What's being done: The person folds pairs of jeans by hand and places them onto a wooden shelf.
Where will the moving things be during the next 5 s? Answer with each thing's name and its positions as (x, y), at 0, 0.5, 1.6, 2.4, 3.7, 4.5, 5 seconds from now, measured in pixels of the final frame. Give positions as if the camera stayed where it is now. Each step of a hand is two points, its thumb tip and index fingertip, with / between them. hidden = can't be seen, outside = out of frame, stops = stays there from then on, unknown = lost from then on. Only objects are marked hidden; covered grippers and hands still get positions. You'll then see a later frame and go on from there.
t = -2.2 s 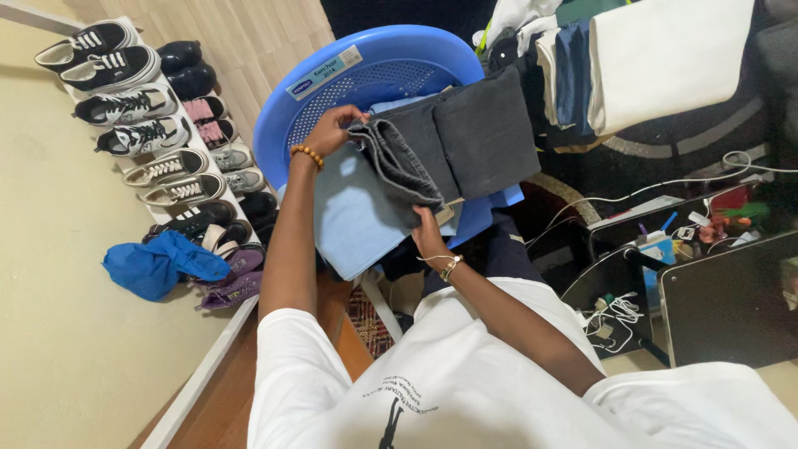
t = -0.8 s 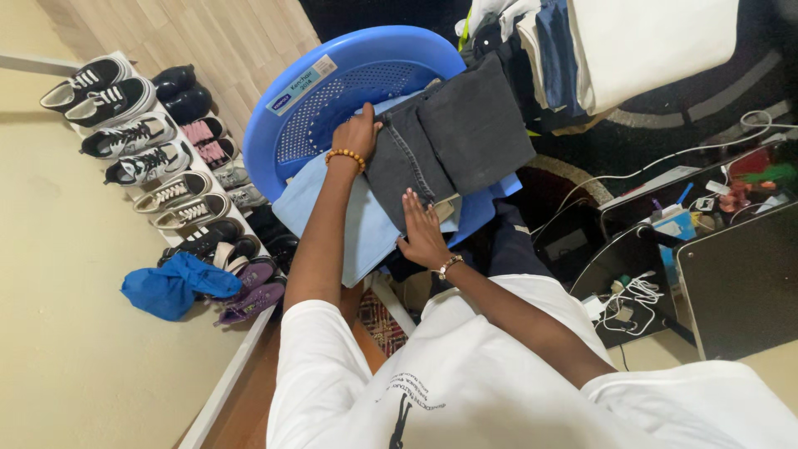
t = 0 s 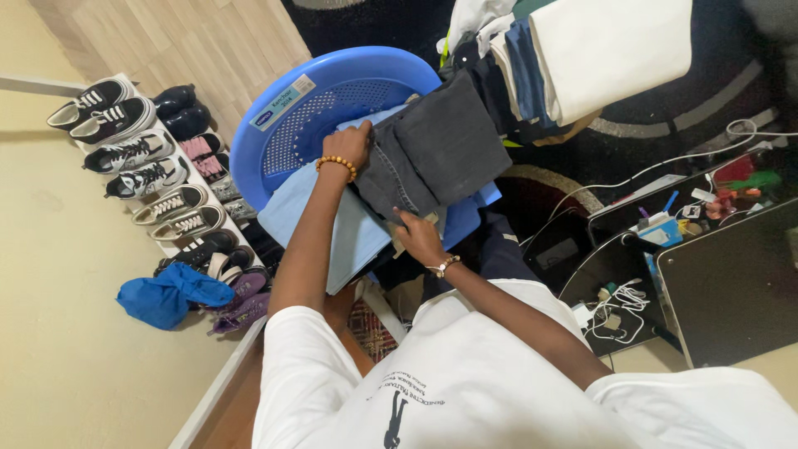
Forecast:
dark grey jeans: (430, 150) (458, 147) (482, 149) (488, 145) (495, 114) (470, 86) (476, 90)
left hand: (363, 139)/(365, 127) (436, 153)/(433, 149) (451, 125)/(441, 135) (459, 143)/(435, 126) (453, 118)/(399, 120) (421, 93)/(437, 76) (411, 108)/(420, 103)
right hand: (401, 229)/(397, 208) (443, 218)/(433, 210) (526, 177)/(516, 177) (538, 146)/(531, 145) (540, 131)/(532, 107) (527, 162)/(537, 106) (598, 143)/(549, 88)

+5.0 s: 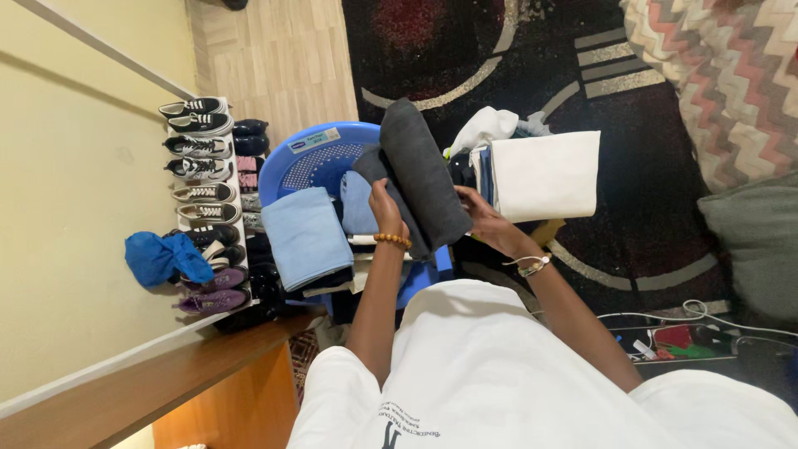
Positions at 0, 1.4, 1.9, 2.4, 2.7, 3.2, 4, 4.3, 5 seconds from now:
dark grey jeans: (416, 178) (394, 161) (387, 155) (391, 165) (407, 179) (390, 175) (412, 169) (411, 178) (417, 220)
left hand: (380, 182)/(390, 183) (386, 202)/(378, 177) (390, 201)/(386, 184) (377, 202)/(378, 197) (388, 224)/(388, 215) (387, 222)/(387, 208) (405, 224)/(394, 175) (408, 213)/(390, 181) (410, 248)/(397, 215)
right hand: (466, 223)/(452, 186) (405, 196)/(433, 174) (401, 203)/(425, 178) (381, 210)/(422, 182) (412, 197)/(441, 183) (396, 212)/(425, 193) (399, 230)/(423, 184) (408, 220)/(398, 182) (426, 201)/(428, 185)

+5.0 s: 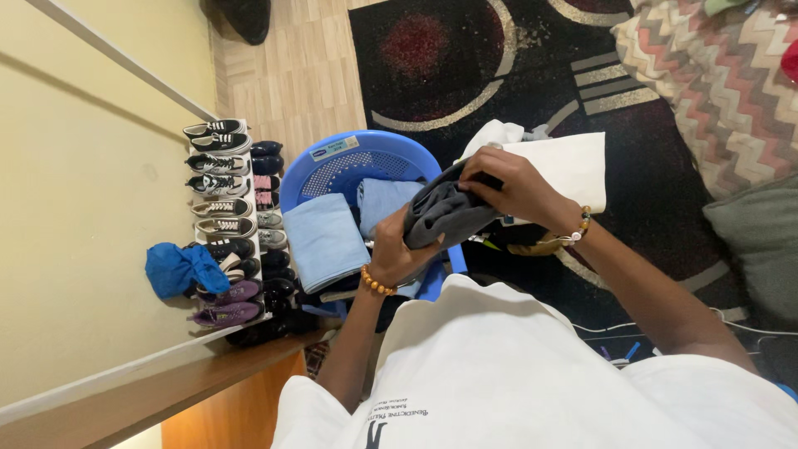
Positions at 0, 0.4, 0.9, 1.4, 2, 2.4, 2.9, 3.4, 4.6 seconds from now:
dark grey jeans: (451, 210) (448, 212) (434, 215) (435, 213) (443, 217) (442, 220) (447, 221) (453, 216) (473, 215)
left hand: (444, 236)/(432, 206) (441, 244)/(428, 218) (437, 247)/(422, 197) (443, 243)/(426, 189) (439, 242)/(426, 209) (445, 240)/(434, 206) (454, 233)/(441, 198) (458, 228)/(446, 191) (475, 224)/(423, 147)
right hand: (460, 191)/(461, 176) (467, 196)/(457, 184) (449, 188)/(461, 181) (455, 200)/(451, 182) (469, 205)/(454, 187) (451, 251)/(454, 200) (453, 225)/(467, 200) (434, 238)/(450, 188) (445, 180)/(470, 188)

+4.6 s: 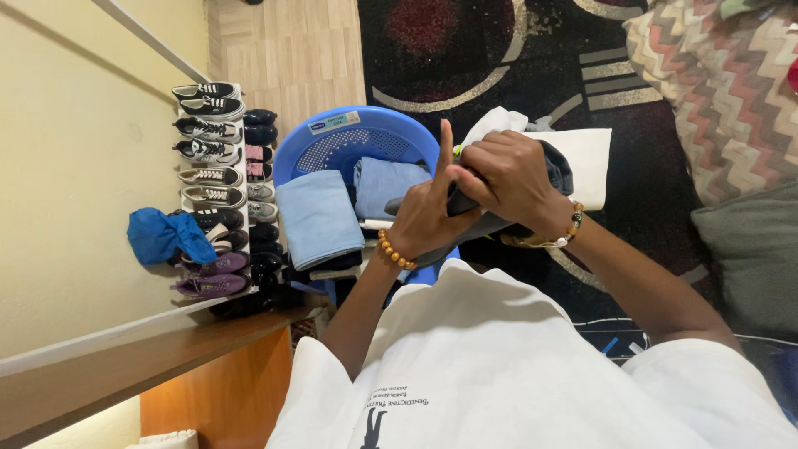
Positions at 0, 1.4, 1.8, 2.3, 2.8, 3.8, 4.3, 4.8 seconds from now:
dark grey jeans: (480, 202) (484, 182) (487, 179) (513, 164) (519, 157) (494, 183) (488, 191) (486, 179)
left hand: (480, 212)/(434, 127) (437, 237)/(424, 179) (423, 225)/(417, 175) (406, 211)/(399, 154) (457, 233)/(419, 150) (461, 217)/(444, 178) (455, 188)/(457, 183) (417, 144)/(439, 158)
right hand: (455, 163)/(479, 174) (512, 196)/(532, 141) (530, 185)/(548, 138) (575, 156)/(587, 114) (579, 142)/(589, 117) (479, 206)/(496, 148) (478, 222)/(495, 178) (475, 244)/(488, 200)

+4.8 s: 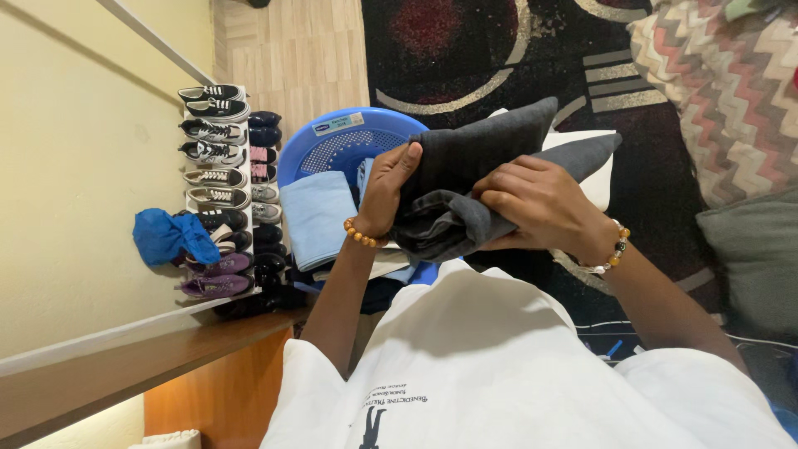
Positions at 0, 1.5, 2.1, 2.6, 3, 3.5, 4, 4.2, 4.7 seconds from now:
dark grey jeans: (486, 181) (496, 170) (489, 167) (493, 166) (491, 179) (493, 179) (497, 184) (487, 189) (469, 198)
left hand: (417, 146)/(439, 161) (483, 218)/(452, 163) (468, 208)/(432, 179) (472, 212)/(430, 173) (476, 212)/(427, 191) (471, 203)/(419, 170) (472, 216)/(447, 150) (457, 210)/(438, 174) (433, 228)/(409, 190)
right hand: (476, 246)/(489, 202) (495, 180)/(527, 125) (503, 167)/(537, 120) (503, 172)/(539, 123) (496, 185)/(527, 139) (490, 180)/(523, 141) (472, 220)/(506, 168) (494, 229)/(501, 169) (520, 221)/(500, 156)

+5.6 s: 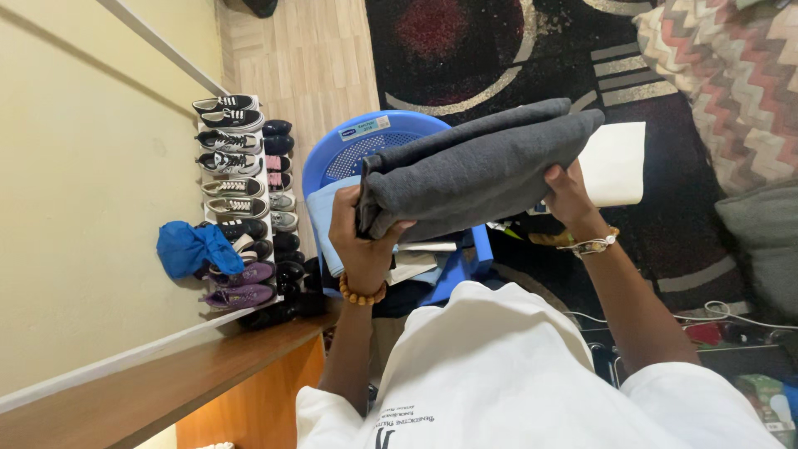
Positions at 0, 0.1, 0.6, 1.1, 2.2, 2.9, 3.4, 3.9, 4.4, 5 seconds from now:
dark grey jeans: (471, 172) (468, 173) (468, 188) (480, 197) (448, 288) (356, 397) outside outside outside outside
left hand: (419, 218)/(376, 192) (409, 215)/(376, 192) (382, 216)/(384, 215) (398, 236)/(403, 235) (398, 368)/(396, 352) outside outside outside outside outside
right hand: (559, 178)/(538, 119) (551, 169)/(539, 127) (556, 159)/(540, 141) (547, 177)/(545, 135) (489, 235)/(465, 198) (375, 333)/(353, 302) (330, 403)/(314, 376) (319, 430)/(304, 399) outside/(275, 430) outside

